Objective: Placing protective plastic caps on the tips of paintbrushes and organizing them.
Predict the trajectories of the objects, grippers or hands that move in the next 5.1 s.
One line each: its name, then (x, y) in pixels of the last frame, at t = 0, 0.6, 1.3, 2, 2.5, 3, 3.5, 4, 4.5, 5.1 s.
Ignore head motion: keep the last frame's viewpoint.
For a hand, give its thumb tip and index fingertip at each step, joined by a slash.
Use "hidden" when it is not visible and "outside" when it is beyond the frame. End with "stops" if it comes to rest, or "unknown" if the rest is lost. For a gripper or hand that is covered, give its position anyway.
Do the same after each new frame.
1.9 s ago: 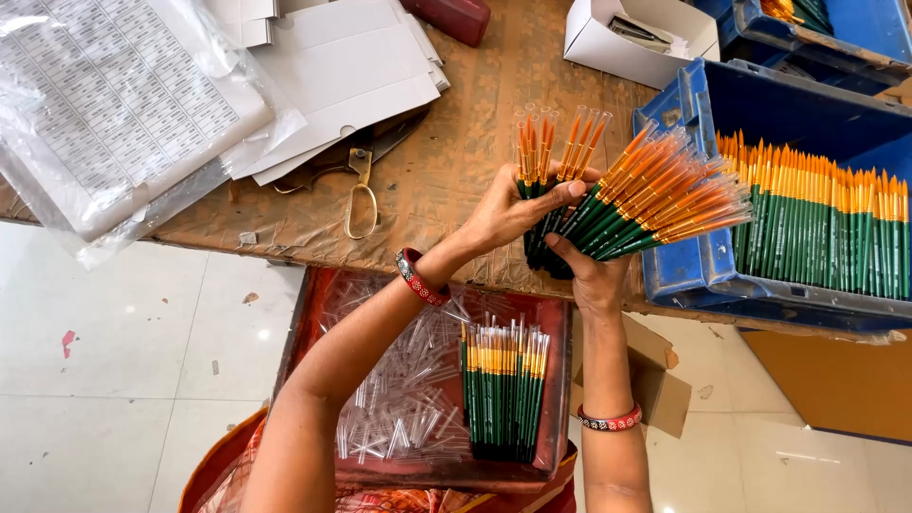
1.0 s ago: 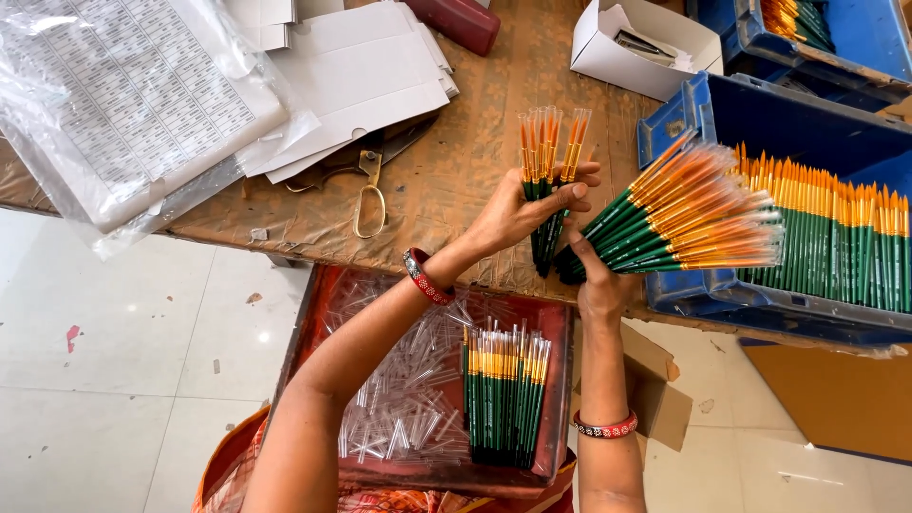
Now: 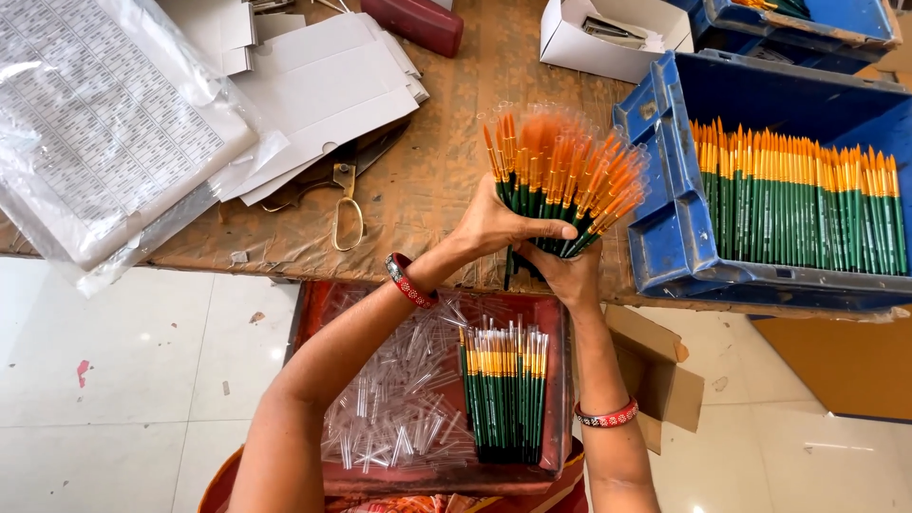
bundle of capped green paintbrushes: (559, 197) (561, 194) (558, 186) (558, 364) (605, 365) (549, 373) (568, 375) (558, 354) (624, 355) hidden
open brown cardboard box: (650, 373) (650, 373) (650, 373) (650, 373) (650, 373) (610, 330) (611, 343) (625, 362) stops
left hand: (569, 231)/(559, 195) (560, 212)/(555, 183) (562, 209)/(556, 185) (539, 237)/(542, 201) (494, 218)/(479, 228) (359, 207)/(366, 225) (333, 201)/(343, 220) (347, 210)/(356, 211) (521, 182)/(523, 207) (522, 176)/(537, 196)
right hand: (518, 243)/(534, 220) (537, 239)/(562, 208) (535, 237)/(557, 206) (562, 365)/(568, 371) (586, 389)/(593, 388) (551, 400)/(554, 397) (541, 389)/(544, 391) (541, 362)/(558, 381) (603, 355)/(597, 356) (554, 148)/(588, 150)

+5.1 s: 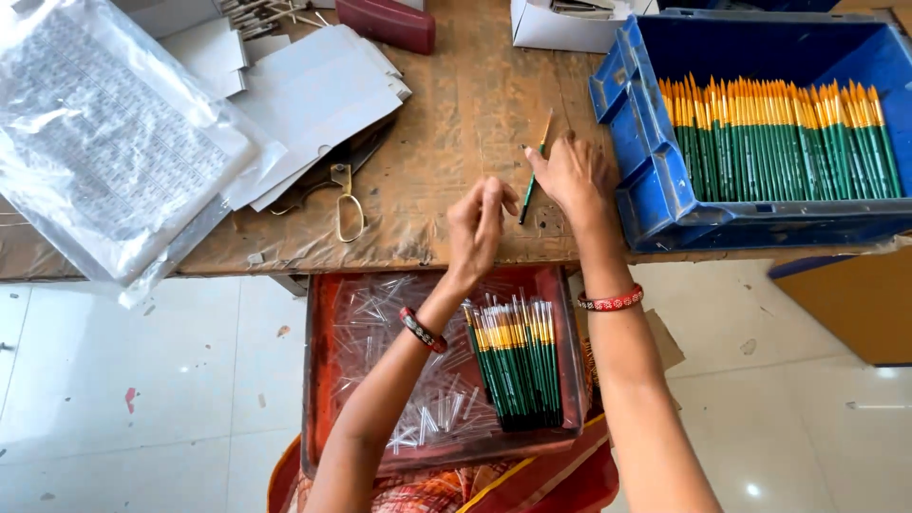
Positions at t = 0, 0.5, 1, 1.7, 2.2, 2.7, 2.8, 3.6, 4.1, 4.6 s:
single green paintbrush: (536, 168) (507, 335) (509, 343) (557, 437) (678, 492) (548, 385) (539, 384) (529, 376) hidden hidden
left hand: (495, 184)/(513, 200) (480, 304)/(497, 289) (494, 316)/(499, 309) (503, 405)/(507, 400) (512, 417)/(517, 412) (502, 338)/(516, 330) (498, 323)/(516, 318) (515, 336)/(521, 343) (517, 332)/(513, 319) (510, 331)/(501, 318)
right hand: (532, 148)/(566, 147) (514, 347)/(498, 347) (508, 360)/(504, 353) (555, 420)/(556, 403) (645, 509)/outside (547, 403)/(539, 387) (539, 400)/(528, 388) (528, 391)/(521, 386) (489, 386)/(541, 343) (506, 382)/(547, 332)

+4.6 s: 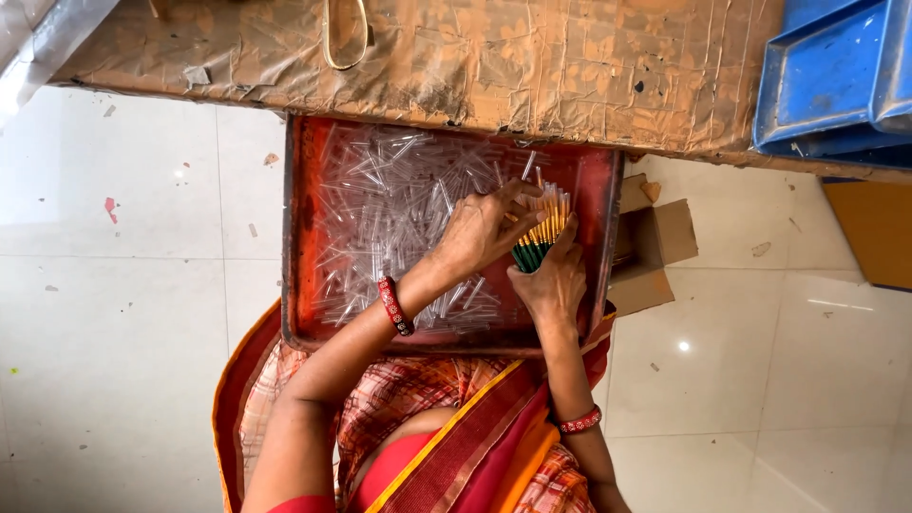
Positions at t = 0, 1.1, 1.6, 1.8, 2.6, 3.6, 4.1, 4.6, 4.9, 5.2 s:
bundle of capped green paintbrushes: (540, 239) (530, 252) (536, 276) (541, 275) (559, 281) (591, 270) (572, 288) (598, 288) (563, 268) (600, 285)
left hand: (539, 216)/(528, 197) (479, 360)/(514, 335) (540, 263)/(539, 224) (542, 258)/(549, 231) (555, 262)/(555, 242) (588, 305)/(597, 228) (545, 325)/(584, 241) (558, 280)/(579, 244) (551, 311)/(564, 220) (577, 310)/(582, 169)
right hand: (513, 266)/(575, 215) (522, 270)/(551, 237) (511, 295)/(526, 251) (511, 296)/(531, 250) (517, 295)/(543, 239) (538, 267)/(557, 239) (527, 292)/(530, 265) (559, 274)/(571, 259) (526, 275)/(540, 238) (530, 264)/(561, 205)

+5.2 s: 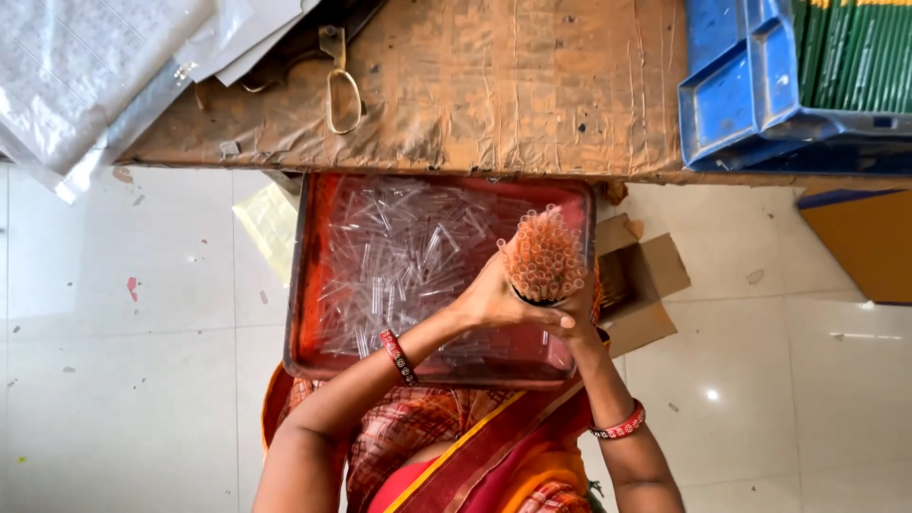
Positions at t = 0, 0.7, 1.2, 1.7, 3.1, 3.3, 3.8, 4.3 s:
bundle of capped green paintbrushes: (542, 265) outside outside (582, 28) (627, 43) outside (629, 51) (618, 44)
left hand: (566, 331)/(555, 215) (703, 8)/outside (633, 19)/outside (608, 76)/(618, 18) (543, 399)/(524, 375) (538, 408)/(551, 389) (542, 408)/(520, 381) (539, 413)/(554, 381)
right hand: (526, 301)/(546, 250) (543, 54)/outside (528, 73)/(557, 35) (537, 182)/(548, 172) outside outside (610, 13)/outside (604, 1)/outside

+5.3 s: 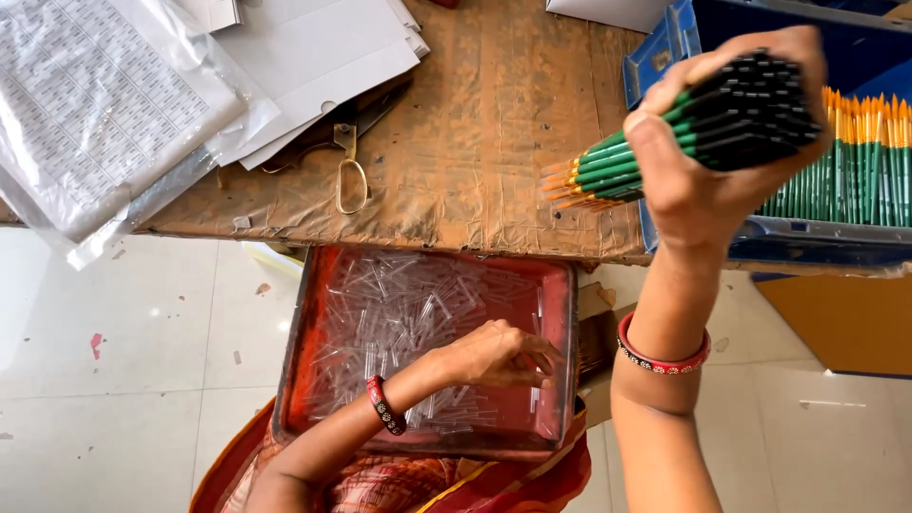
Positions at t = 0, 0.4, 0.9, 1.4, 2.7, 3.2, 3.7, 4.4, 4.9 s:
bundle of capped green paintbrushes: (670, 143) (580, 163) (568, 174) (566, 275) (571, 152) (586, 149) (587, 140) (583, 141) (579, 139)
left hand: (545, 384)/(557, 361) (549, 362)/(558, 335) (530, 266)/(562, 278) (545, 235)/(601, 271) (587, 180)/(584, 126) (570, 168)/(575, 142) (558, 154)/(563, 129) (559, 155)/(557, 142) (560, 147)/(558, 142)
right hand: (645, 100)/(693, 88) (573, 127)/(598, 122) (553, 150)/(578, 152) (519, 306)/(550, 316) (527, 214)/(574, 160) (545, 192)/(570, 160) (547, 188)/(578, 156) stops

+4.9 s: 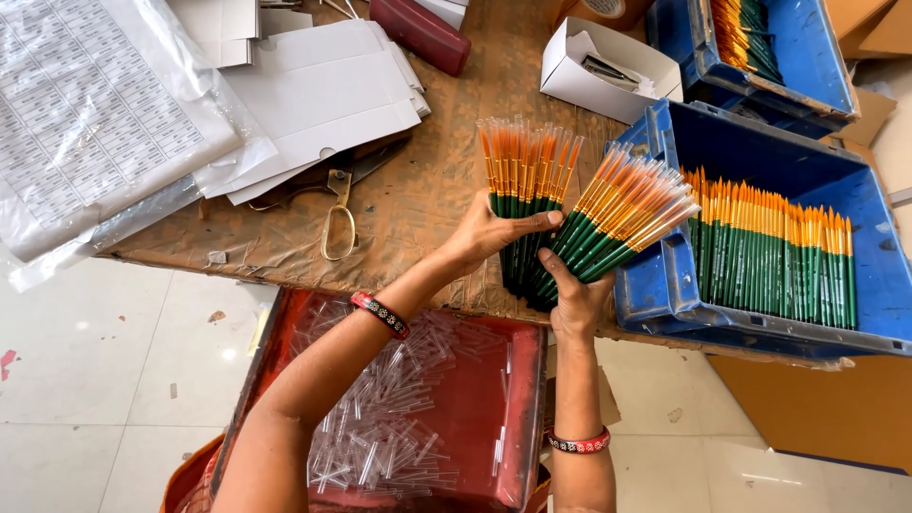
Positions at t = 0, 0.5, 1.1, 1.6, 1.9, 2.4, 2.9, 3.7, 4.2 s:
left hand: (556, 220)/(553, 214) (551, 218)/(548, 206) (558, 231)/(559, 215) (562, 257)/(558, 222) (560, 242)/(556, 220) (558, 237)/(555, 214) (567, 258)/(568, 226) (557, 229)/(549, 242) (556, 228)/(551, 238)
right hand: (543, 253)/(569, 231) (558, 222)/(576, 211) (542, 252)/(569, 229) (543, 262)/(562, 246) (554, 259)/(573, 241) (559, 255)/(571, 239) (520, 260)/(551, 243) (542, 259)/(571, 233) (539, 259)/(567, 233)

